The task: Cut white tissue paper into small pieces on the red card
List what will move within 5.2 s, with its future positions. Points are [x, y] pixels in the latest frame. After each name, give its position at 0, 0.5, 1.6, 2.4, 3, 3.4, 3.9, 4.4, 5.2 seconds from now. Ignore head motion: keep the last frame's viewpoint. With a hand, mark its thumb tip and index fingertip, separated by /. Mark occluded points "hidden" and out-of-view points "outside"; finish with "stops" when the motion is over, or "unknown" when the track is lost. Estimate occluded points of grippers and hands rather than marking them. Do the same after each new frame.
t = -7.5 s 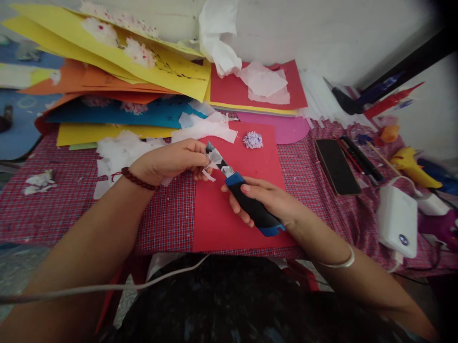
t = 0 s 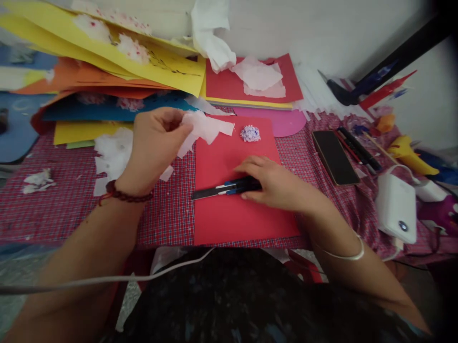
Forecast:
blue and black utility knife: [236, 187] [246, 185] [249, 173] [247, 176] [245, 183] [245, 185] [256, 170] [237, 182] [238, 185]
white tissue paper piece: [195, 124] [183, 118] [209, 130] [217, 141] [206, 148] [203, 153] [199, 133] [213, 147] [234, 163]
left hand: [196, 124]/[193, 123] [179, 124]/[179, 120] [209, 133]/[206, 135] [217, 137]/[214, 142] [215, 153]/[204, 157] [212, 157]/[193, 163] [198, 131]/[196, 138] [207, 140]/[203, 142] [223, 158]/[223, 164]
right hand: [241, 192]/[232, 176] [240, 173]/[225, 173] [244, 159]/[231, 160] [244, 161]/[226, 164] [241, 166]/[219, 174] [240, 169]/[218, 177] [246, 167]/[235, 164] [241, 170]/[233, 162] [242, 159]/[237, 162]

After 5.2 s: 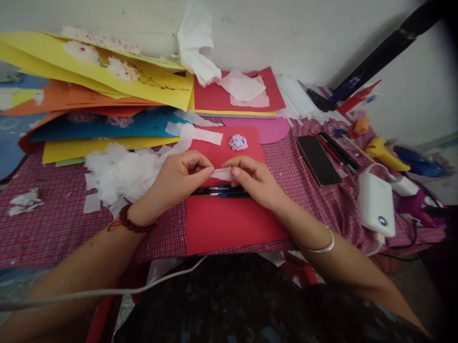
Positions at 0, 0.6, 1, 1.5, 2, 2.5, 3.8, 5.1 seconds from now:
blue and black utility knife: [225, 191] [225, 191] [225, 191] [225, 191] [225, 191] [225, 191] [225, 191] [236, 187]
white tissue paper piece: [223, 173] [220, 175] [226, 177] [230, 172] [230, 184] [227, 183] [226, 181] [174, 152]
left hand: [212, 169]/[212, 175] [215, 180]/[221, 167] [215, 178]/[223, 162] [217, 187]/[227, 162] [228, 187]/[228, 192] [225, 181]/[217, 187] [227, 165]/[231, 191] [177, 154]/[173, 142]
right hand: [228, 169]/[225, 172] [229, 171]/[234, 174] [233, 178]/[237, 177] [226, 171]/[232, 172] [223, 185]/[228, 182] [223, 178]/[226, 186] [234, 175]/[226, 178] [240, 179]/[229, 193]

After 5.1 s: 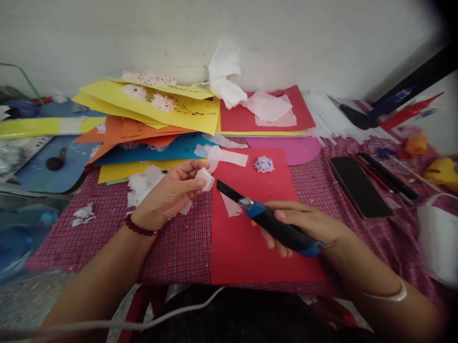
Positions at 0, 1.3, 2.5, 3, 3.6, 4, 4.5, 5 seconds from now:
blue and black utility knife: [266, 218] [264, 225] [261, 229] [263, 217] [261, 218] [252, 223] [240, 230] [240, 230]
white tissue paper piece: [205, 179] [207, 192] [205, 195] [205, 183] [207, 182] [198, 177] [239, 205] [240, 188]
left hand: [208, 182]/[204, 168] [217, 200]/[219, 176] [213, 210]/[225, 184] [209, 180]/[215, 171] [201, 172]/[211, 174] [198, 172]/[198, 169] [247, 207]/[242, 170] [239, 198]/[239, 165]
right hand: [272, 212]/[258, 224] [266, 219]/[256, 230] [264, 224]/[254, 236] [268, 212]/[255, 224] [268, 213]/[257, 226] [263, 231]/[253, 221] [244, 216]/[240, 190] [240, 188]/[241, 187]

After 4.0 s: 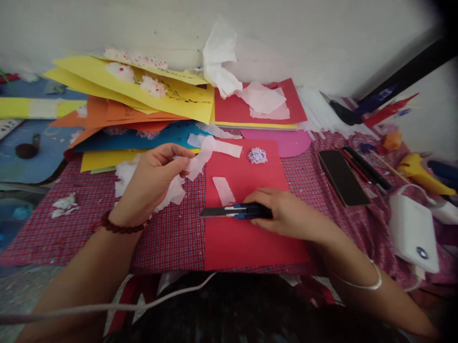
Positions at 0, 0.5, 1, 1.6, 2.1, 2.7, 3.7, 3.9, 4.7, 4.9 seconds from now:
blue and black utility knife: [245, 212] [234, 219] stops
white tissue paper piece: [192, 166] [233, 193] [235, 177] [237, 174] [240, 176] [244, 180] [232, 182] [231, 184] [230, 188] [229, 187]
left hand: [192, 160]/[192, 157] [242, 194]/[237, 159] [234, 185]/[235, 153] [238, 203]/[246, 163] [230, 188]/[249, 175] [234, 202]/[246, 204] [232, 178]/[229, 169] [232, 179]/[230, 179] [233, 193]/[235, 181] [231, 193]/[225, 196]
right hand: [256, 219]/[246, 210] [238, 203]/[235, 178] [234, 177]/[236, 176] [233, 173]/[238, 173] [244, 170]/[247, 171] [241, 177]/[240, 176] [235, 184]/[235, 192] [235, 185]/[236, 195] [232, 186]/[239, 191] [229, 188]/[234, 193]

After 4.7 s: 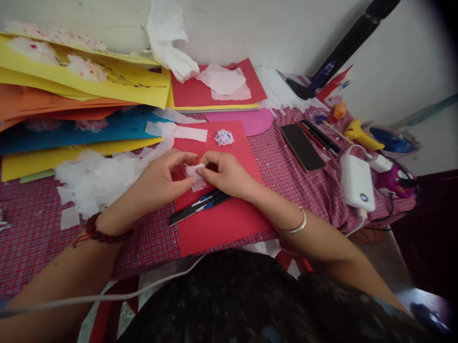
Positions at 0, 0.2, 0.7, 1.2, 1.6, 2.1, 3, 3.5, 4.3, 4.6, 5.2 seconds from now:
blue and black utility knife: [204, 203] [204, 203] [210, 201] [216, 169] [211, 183] [211, 183] [217, 190] [219, 193] [216, 193] [217, 183] [217, 183]
white tissue paper piece: [195, 171] [194, 171] [162, 139] [160, 136] [159, 132] [160, 135] [155, 159] [155, 169] [165, 167] [167, 154] [166, 152]
left hand: [198, 176]/[199, 164] [196, 176]/[191, 181] [165, 143]/[152, 147] [162, 142]/[159, 144] [155, 140]/[159, 140] [163, 141]/[163, 143] [174, 174]/[166, 179] [169, 185]/[160, 191] [182, 183]/[176, 187] [175, 161]/[182, 169] [179, 159]/[180, 169]
right hand: [197, 170]/[205, 173] [195, 172]/[200, 176] [218, 205]/[214, 195] [218, 154]/[207, 166] [209, 170]/[201, 184] [208, 169]/[201, 184] [214, 179]/[207, 193] [217, 181]/[209, 194] [213, 180]/[202, 193] [215, 168]/[205, 184] [215, 170]/[204, 186]

